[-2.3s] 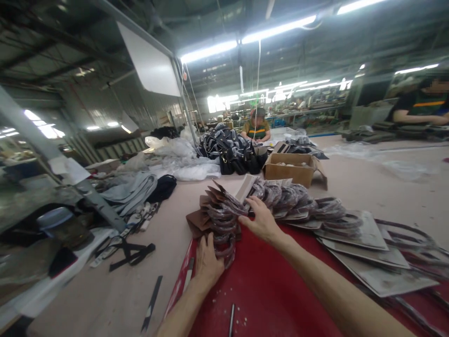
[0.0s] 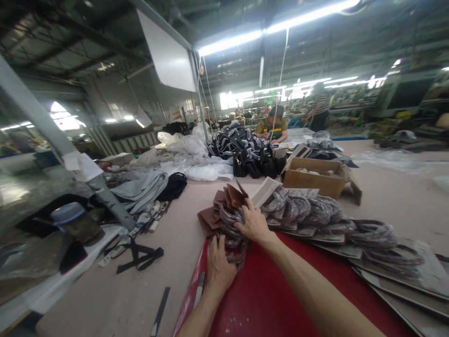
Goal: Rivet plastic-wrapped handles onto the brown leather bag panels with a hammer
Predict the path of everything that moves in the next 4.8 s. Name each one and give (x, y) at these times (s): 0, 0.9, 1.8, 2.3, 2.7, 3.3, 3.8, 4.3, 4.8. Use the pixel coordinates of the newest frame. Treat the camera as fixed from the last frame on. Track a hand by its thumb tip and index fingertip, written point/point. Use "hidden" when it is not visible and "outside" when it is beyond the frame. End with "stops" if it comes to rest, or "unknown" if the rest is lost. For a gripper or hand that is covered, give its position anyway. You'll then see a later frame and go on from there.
stack of brown leather panels with wrapped handles: (224, 217) (225, 219) (190, 232) (189, 236) (184, 241) (212, 203) (264, 237) (259, 233) (259, 235)
white-backed bag panel with wrapped handle: (265, 194) (245, 197) (236, 209) (236, 217) stops
left hand: (229, 255)/(223, 236) (245, 241)/(239, 222) (206, 264)/(203, 237) (210, 268)/(200, 241) (197, 273)/(199, 238) (224, 242)/(217, 212) (274, 291)/(284, 255) (265, 249)/(263, 234) (258, 252)/(261, 251)
right hand: (236, 221)/(241, 210) (246, 222)/(242, 211) (233, 230)/(229, 226) (253, 267)/(247, 254) (281, 314)/(273, 300) (298, 332)/(286, 317) outside/(288, 330) outside/(289, 332) outside/(291, 333)

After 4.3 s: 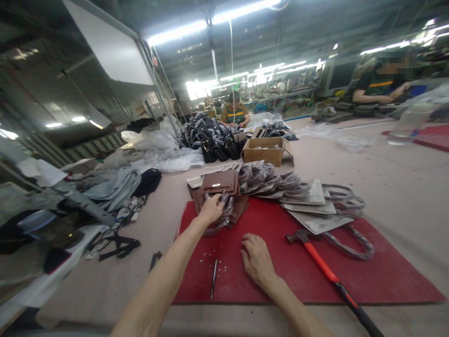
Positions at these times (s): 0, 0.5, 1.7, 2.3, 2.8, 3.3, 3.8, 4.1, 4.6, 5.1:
brown leather panel with clasp and wrapped handle: hidden (219, 183) (243, 263) stops
flat metal punch tool with prongs: (167, 258) (167, 258) (167, 258) (167, 258) (159, 261) (159, 256) (202, 265) (205, 261) (158, 254) (204, 261)
left hand: (224, 205)/(223, 197) (219, 207)/(222, 207) outside (160, 274)/(163, 274) (172, 253)/(165, 264) (169, 259)/(163, 265) (207, 273)/(206, 271) (203, 270)/(202, 269) (167, 254)/(167, 258) (214, 268)/(208, 256)
right hand: (245, 249)/(240, 247) (246, 246)/(241, 247) (257, 284)/(255, 265) (254, 281)/(255, 261) (254, 284)/(254, 262) (254, 285)/(254, 262) (254, 283)/(253, 262) (254, 282)/(254, 260) (254, 283)/(254, 262) (253, 292)/(254, 263)

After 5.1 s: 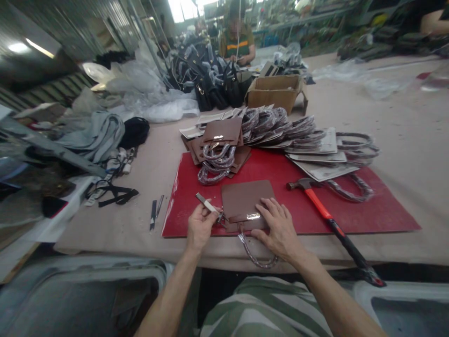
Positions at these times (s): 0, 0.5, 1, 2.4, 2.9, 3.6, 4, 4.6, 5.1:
brown leather panel with clasp and wrapped handle: (248, 206) (249, 208) (253, 215) (260, 222) (261, 224) (266, 225) (263, 225) (256, 219) (258, 217)
flat metal punch tool with prongs: (208, 205) (208, 211) (223, 203) (226, 211) (197, 217) (193, 227) (189, 228) (202, 222) (210, 213)
left hand: (219, 210)/(212, 201) (221, 217)/(215, 210) (235, 208)/(232, 206) (239, 212)/(234, 214) (211, 217)/(208, 215) (209, 222)/(209, 224) (207, 218)/(203, 221) (215, 222)/(215, 218) (218, 217)/(220, 213)
right hand: (254, 228)/(256, 206) (256, 229)/(257, 208) (261, 233)/(259, 212) (239, 237)/(239, 229) (245, 244)/(243, 247) (246, 245)/(243, 248) (245, 245)/(243, 250) (245, 243)/(242, 248) (245, 244)/(242, 243)

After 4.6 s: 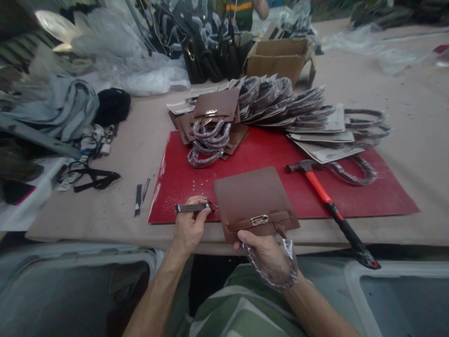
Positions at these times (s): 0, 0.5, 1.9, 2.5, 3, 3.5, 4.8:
brown leather panel with clasp and wrapped handle: (255, 204) (255, 203) (256, 204) (245, 205) (249, 203) (250, 204) (249, 207)
flat metal punch tool with prongs: (192, 208) (201, 198) (208, 204) (204, 207) (201, 208) (197, 211) (202, 205)
left hand: (207, 207)/(207, 203) (210, 201)/(212, 198) (223, 213)/(226, 212) (218, 213)/(221, 212) (218, 215)/(220, 214) (213, 221)/(218, 218) (217, 213)/(219, 213)
right hand: (240, 230)/(237, 234) (240, 230)/(237, 229) (242, 232)/(236, 222) (239, 230)/(234, 243) (233, 235)/(236, 251) (231, 237)/(229, 235) (234, 243)/(231, 252)

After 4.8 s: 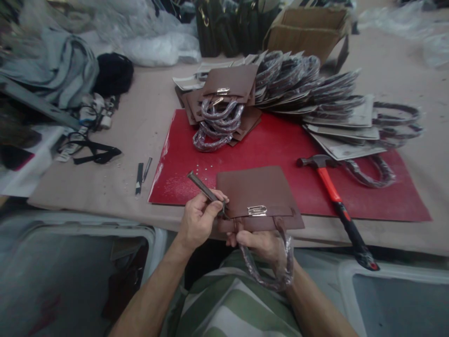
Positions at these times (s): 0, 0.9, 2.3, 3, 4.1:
brown leather panel with clasp and wrapped handle: (257, 198) (265, 196) hidden (266, 180) (266, 180)
red and black claw hammer: (337, 201) (337, 201) (337, 201) (340, 201) (376, 205)
flat metal punch tool with prongs: (207, 191) (213, 191) (238, 184) (242, 182) (248, 182)
left hand: (222, 201)/(224, 201) (228, 201)/(230, 200) (244, 191)/(247, 188) (245, 191)/(248, 188) (246, 191)/(251, 190)
right hand: (237, 232)/(232, 240) (246, 231)/(239, 235) unknown

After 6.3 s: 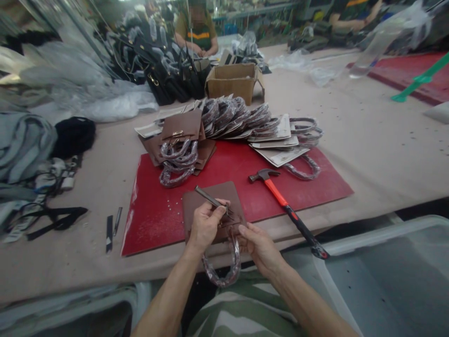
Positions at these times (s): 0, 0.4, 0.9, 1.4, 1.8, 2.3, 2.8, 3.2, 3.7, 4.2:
brown leather panel with clasp and wrapped handle: (213, 213) (209, 207) (207, 208) (203, 211) (202, 209) (199, 209) (198, 210) (197, 214) (200, 213) (200, 209)
flat metal punch tool with prongs: (211, 200) (202, 197) (198, 200) (201, 202) (193, 200) (193, 205) (196, 206) stops
left hand: (224, 206)/(226, 203) (217, 202)/(219, 201) (212, 208)/(215, 206) (213, 208)/(216, 207) (207, 207)/(210, 206) (207, 213)/(209, 212) (211, 214)/(213, 212) (209, 209)/(211, 207) stops
right hand: (238, 226)/(233, 228) (231, 223)/(228, 226) (232, 227)/(230, 231) (223, 223)/(225, 229) (222, 227)/(223, 232) (221, 229)/(220, 233) (220, 227)/(221, 232) (224, 238)/(218, 233) (225, 230)/(224, 237) (225, 228)/(224, 235)

